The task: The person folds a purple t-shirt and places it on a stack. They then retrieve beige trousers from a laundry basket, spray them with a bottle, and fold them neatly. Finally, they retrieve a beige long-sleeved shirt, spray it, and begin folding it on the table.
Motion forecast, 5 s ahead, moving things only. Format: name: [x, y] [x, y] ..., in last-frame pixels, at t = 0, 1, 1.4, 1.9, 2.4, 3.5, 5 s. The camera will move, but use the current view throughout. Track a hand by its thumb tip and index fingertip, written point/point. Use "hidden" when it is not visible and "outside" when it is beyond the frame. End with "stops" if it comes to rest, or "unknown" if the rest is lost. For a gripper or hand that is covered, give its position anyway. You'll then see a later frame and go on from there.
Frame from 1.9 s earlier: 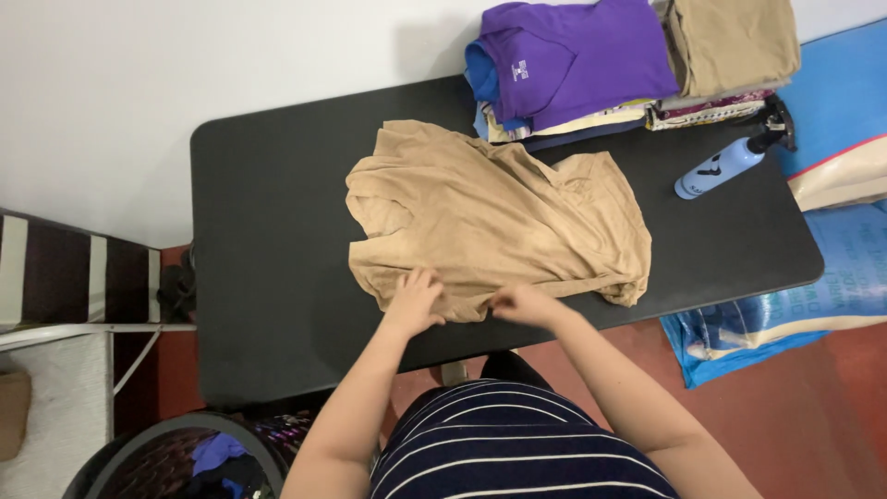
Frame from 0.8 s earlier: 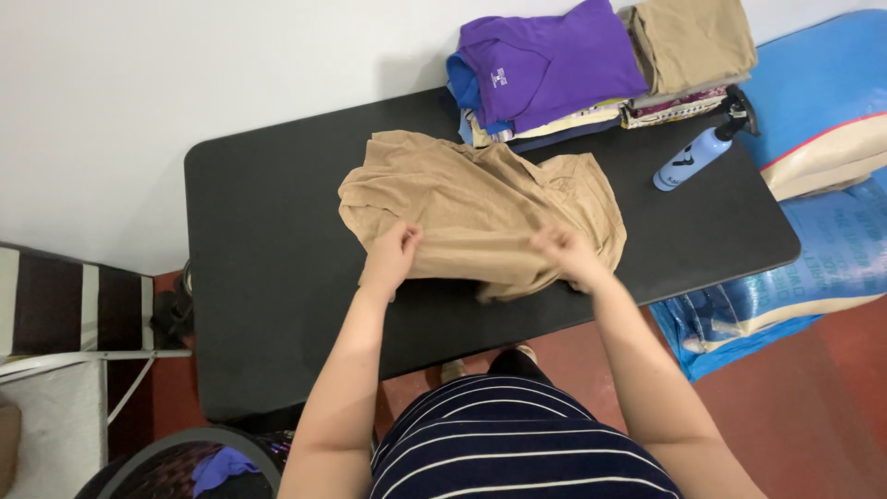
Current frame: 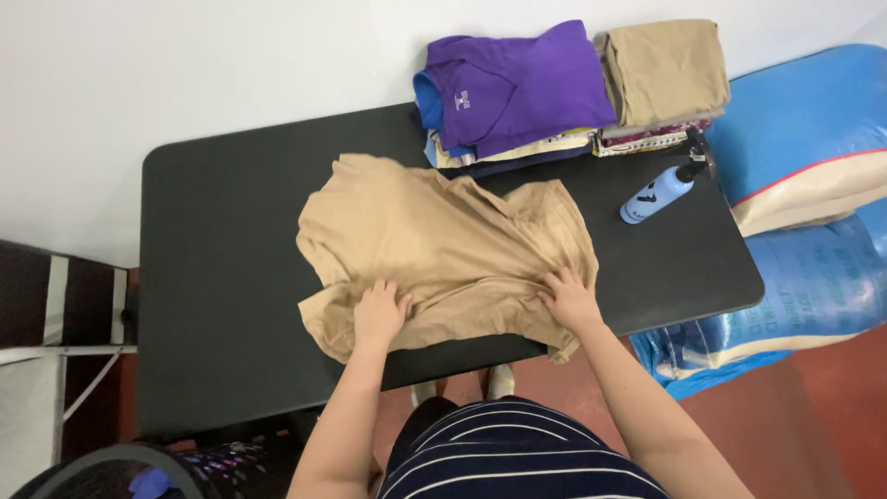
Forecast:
beige long-sleeved shirt: [446, 259] [459, 266] [467, 258] [466, 257] [466, 255] [487, 266] [458, 271]
left hand: [410, 296]/[397, 291] [430, 272]/[414, 245] [430, 274]/[415, 248] [433, 274]/[418, 247] [431, 274]/[416, 248] [432, 237]/[428, 224] [368, 253]/[362, 229]
right hand: [536, 294]/[538, 281] [538, 217]/[546, 184] [549, 249]/[552, 220] [489, 266]/[488, 241] [474, 263]/[470, 236] [475, 265]/[474, 245] [534, 228]/[534, 212]

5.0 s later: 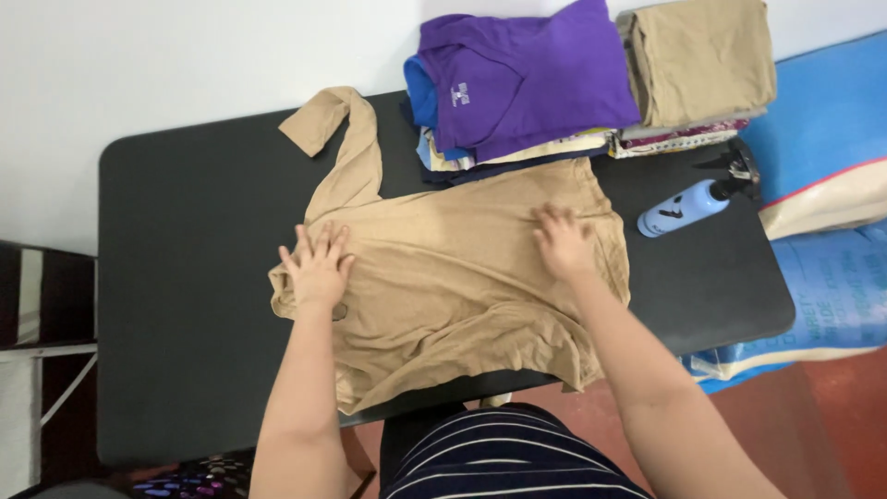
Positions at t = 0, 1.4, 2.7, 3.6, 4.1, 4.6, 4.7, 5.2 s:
beige long-sleeved shirt: [450, 277] [455, 274] [445, 257] [455, 265] [456, 264] [445, 252] [446, 256] [453, 258]
blue spray bottle: [693, 202] [693, 202] [693, 202] [617, 278] [539, 310] [497, 312] [490, 314] [490, 326]
left hand: [353, 257]/[346, 230] [406, 280]/[388, 250] [394, 239]/[378, 216] [493, 304]/[483, 273] [427, 310]/[412, 283] [366, 308]/[343, 278] [362, 301]/[337, 273] [352, 297]/[341, 292]
right hand: [534, 232]/[535, 213] [537, 263]/[542, 236] [592, 257]/[595, 245] [586, 295]/[579, 262] [500, 322]/[496, 275] [459, 328]/[457, 291] [454, 327]/[448, 287] [454, 335]/[456, 300]

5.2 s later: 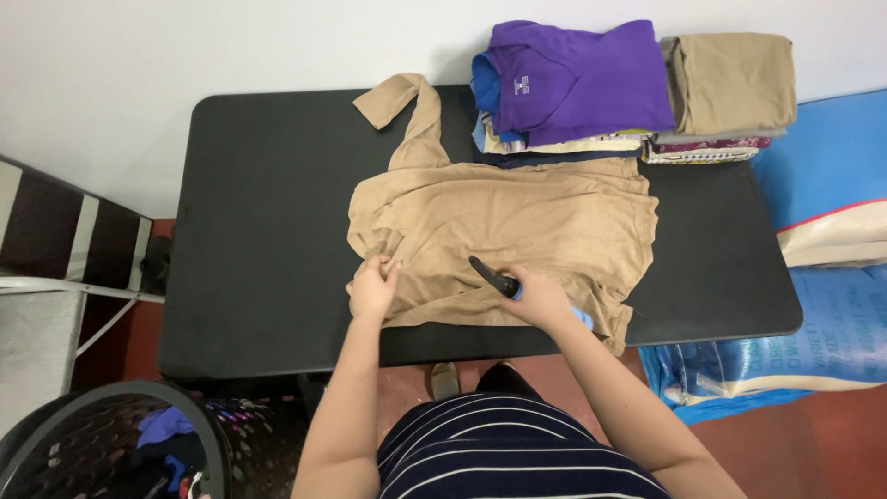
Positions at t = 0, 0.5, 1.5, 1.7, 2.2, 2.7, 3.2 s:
blue spray bottle: [532, 297] [545, 307] [560, 300] [566, 292] [605, 267] [702, 230] [662, 251]
left hand: [399, 265]/[388, 261] [394, 276]/[377, 253] [419, 294]/[405, 256] [418, 281]/[405, 250] [414, 266]/[402, 237] [414, 257]/[400, 231] [557, 225]/[557, 193]
right hand: [499, 302]/[501, 271] [511, 308]/[515, 276] [524, 300]/[533, 263] [532, 292]/[545, 264] [570, 269]/[584, 232] [681, 211]/[721, 190] [632, 255]/[626, 233]

